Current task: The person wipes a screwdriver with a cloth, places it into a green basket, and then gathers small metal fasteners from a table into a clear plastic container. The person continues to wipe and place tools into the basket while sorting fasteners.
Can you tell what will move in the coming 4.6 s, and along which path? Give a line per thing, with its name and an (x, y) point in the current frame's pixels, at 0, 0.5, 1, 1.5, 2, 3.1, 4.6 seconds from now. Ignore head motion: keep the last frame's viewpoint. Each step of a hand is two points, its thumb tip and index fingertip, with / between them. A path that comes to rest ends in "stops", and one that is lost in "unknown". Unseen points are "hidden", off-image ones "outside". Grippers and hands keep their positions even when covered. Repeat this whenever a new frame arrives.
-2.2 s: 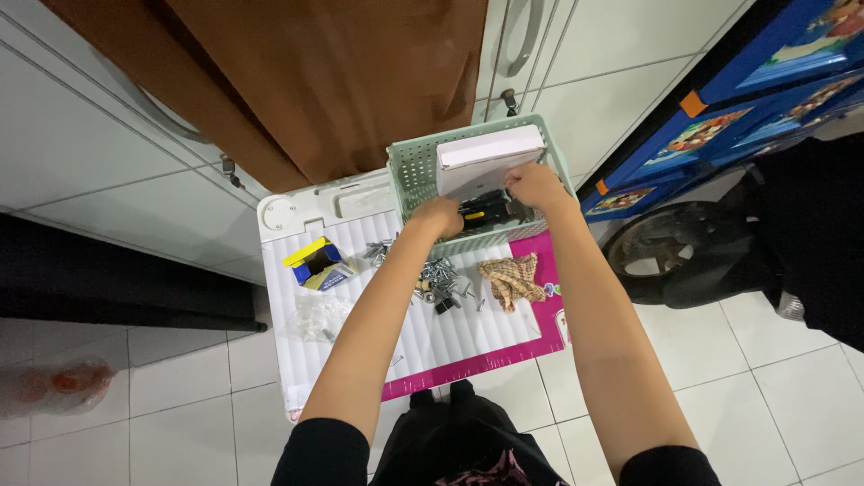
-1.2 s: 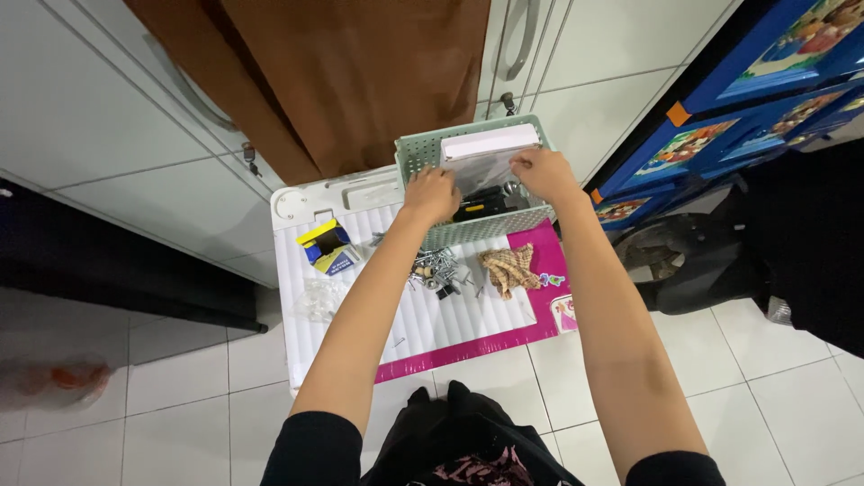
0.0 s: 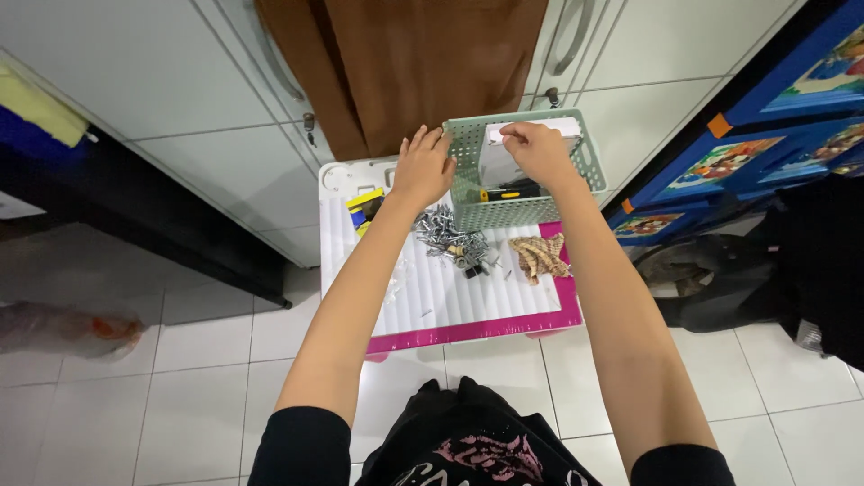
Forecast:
small clear plastic bag: (393, 281) (393, 281) (393, 281) (393, 281) (393, 281) (393, 281) (364, 293)
left hand: (453, 162)/(450, 139) (431, 166)/(427, 142) (410, 177)/(407, 153) (404, 197)/(401, 174) (405, 223)/(406, 204) (408, 263)/(406, 240) (361, 279)/(356, 265)
right hand: (509, 140)/(500, 134) (475, 145)/(469, 134) (440, 163)/(431, 151) (432, 186)/(420, 173) (431, 220)/(419, 209) (450, 255)/(439, 241) (433, 258)/(429, 243)

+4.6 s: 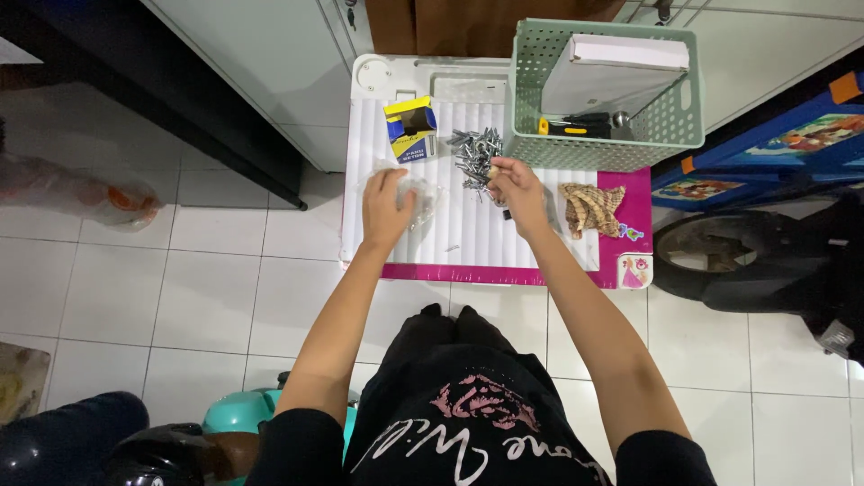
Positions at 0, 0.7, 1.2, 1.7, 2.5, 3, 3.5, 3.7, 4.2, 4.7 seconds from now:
small clear plastic bag: (417, 205) (400, 190) (439, 188) (459, 192) (460, 183) stops
small brass-colored clip: (493, 171) (476, 180) hidden hidden (495, 164) (469, 165) hidden hidden hidden hidden
left hand: (410, 191)/(407, 174) (432, 209)/(430, 199) (450, 188)/(453, 158) (469, 231)/(466, 151) (481, 208)/(459, 152) (481, 203)/(460, 156) (477, 203)/(458, 163) (476, 202)/(456, 162) (474, 198)/(450, 150) (478, 201)/(457, 152)
right hand: (494, 179)/(492, 162) (476, 183)/(471, 172) (459, 183)/(459, 182) (465, 182)/(464, 182) (492, 180)/(484, 156) (473, 168)/(464, 158) (478, 176)/(469, 167) (480, 171)/(471, 161) (500, 188)/(497, 183) (498, 202)/(501, 192)

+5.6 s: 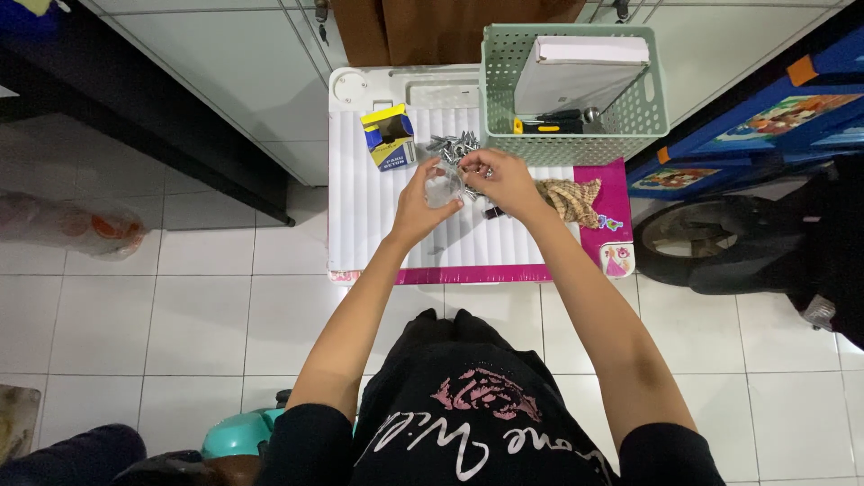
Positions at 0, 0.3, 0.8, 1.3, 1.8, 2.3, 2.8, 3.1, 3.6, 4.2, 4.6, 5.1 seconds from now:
small brass-colored clip: (474, 187) (474, 187) (474, 187) (474, 187) (477, 189) (494, 182) (464, 169) (453, 176) hidden hidden hidden hidden
small silver metal fastener: (475, 171) (457, 173) hidden hidden hidden hidden hidden hidden hidden hidden hidden hidden
right hand: (463, 178)/(460, 164) (456, 184)/(453, 172) (469, 171)/(466, 164) (484, 186)/(482, 180) (476, 194)/(486, 191) (489, 184)/(490, 183) (470, 172)/(468, 166) (461, 177)/(460, 171) (469, 177)/(466, 171) (495, 198)/(492, 197) (496, 211)/(493, 205) (497, 214)/(497, 211)

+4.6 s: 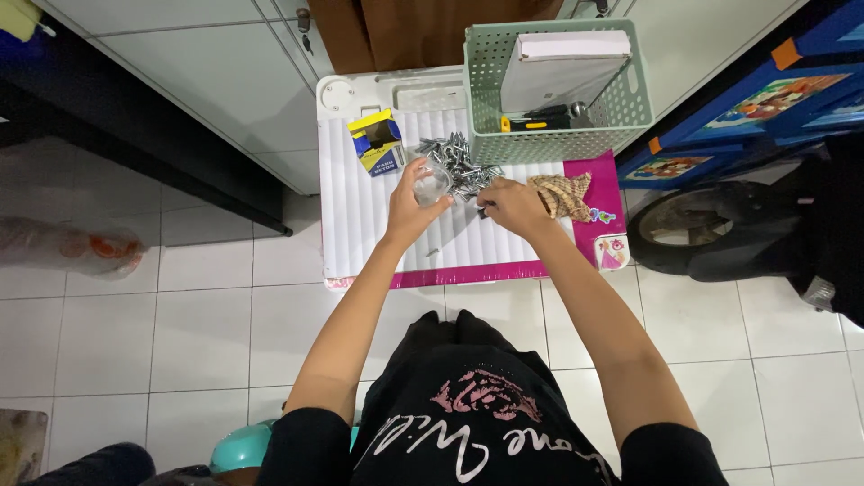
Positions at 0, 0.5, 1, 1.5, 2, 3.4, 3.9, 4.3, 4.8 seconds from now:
black binder clip: (483, 212) (485, 215) (482, 210) (460, 171) (434, 173) hidden hidden hidden hidden
right hand: (486, 210)/(483, 205) (487, 213)/(487, 210) (484, 211)/(486, 205) (469, 173)/(467, 167) (444, 171)/(438, 165) (475, 184)/(469, 180) (468, 191)/(469, 183) (473, 186)/(474, 183) (494, 171)/(490, 168)

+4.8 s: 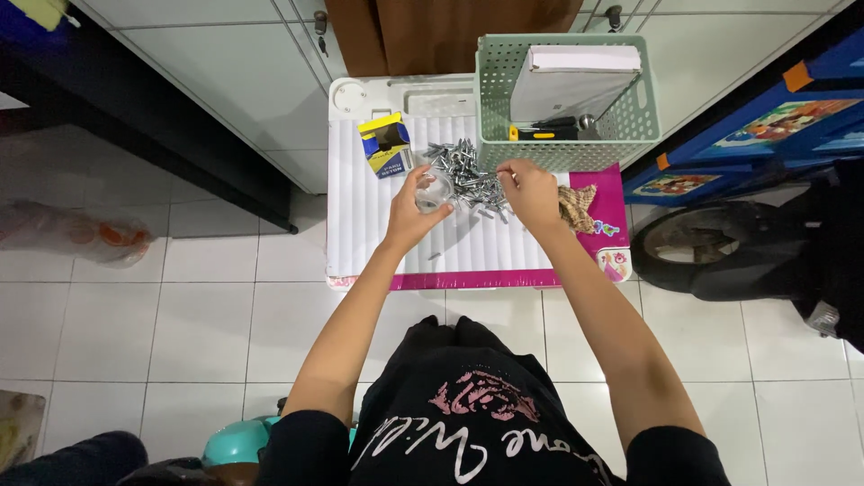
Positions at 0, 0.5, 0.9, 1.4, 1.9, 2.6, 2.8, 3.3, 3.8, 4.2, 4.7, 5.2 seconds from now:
right hand: (503, 175)/(499, 172) (464, 176)/(458, 171) (452, 185)/(446, 182) (470, 177)/(464, 173) (474, 191)/(469, 190) (471, 193)/(473, 192) (470, 192)/(475, 193) (472, 188)/(475, 189) (487, 182)/(486, 180) (470, 174)/(466, 171) (450, 181)/(451, 181) (455, 178)/(451, 177)

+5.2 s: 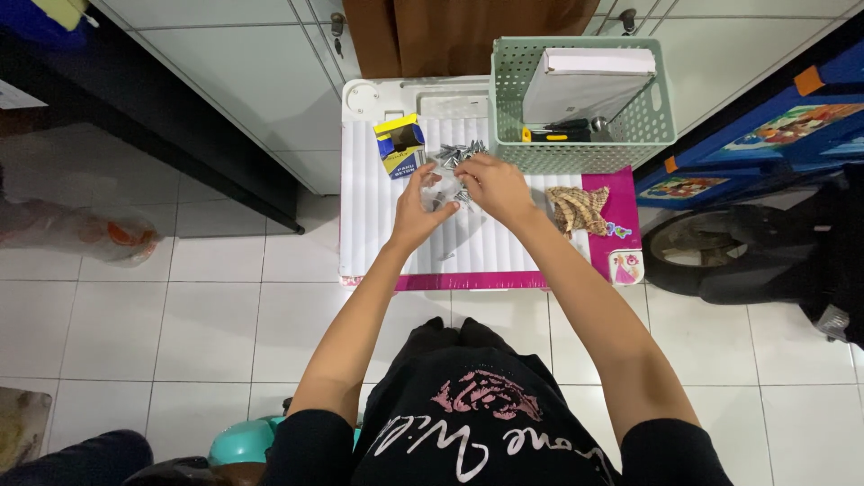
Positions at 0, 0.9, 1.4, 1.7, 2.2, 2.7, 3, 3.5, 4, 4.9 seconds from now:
right hand: (463, 177)/(459, 176) (501, 202)/(501, 200) (500, 210)/(505, 211) (497, 200)/(500, 198) (474, 178)/(474, 176) (456, 180)/(457, 180) (460, 180)/(458, 178) (493, 184)/(492, 182) (502, 200)/(504, 200) (500, 202)/(501, 201)

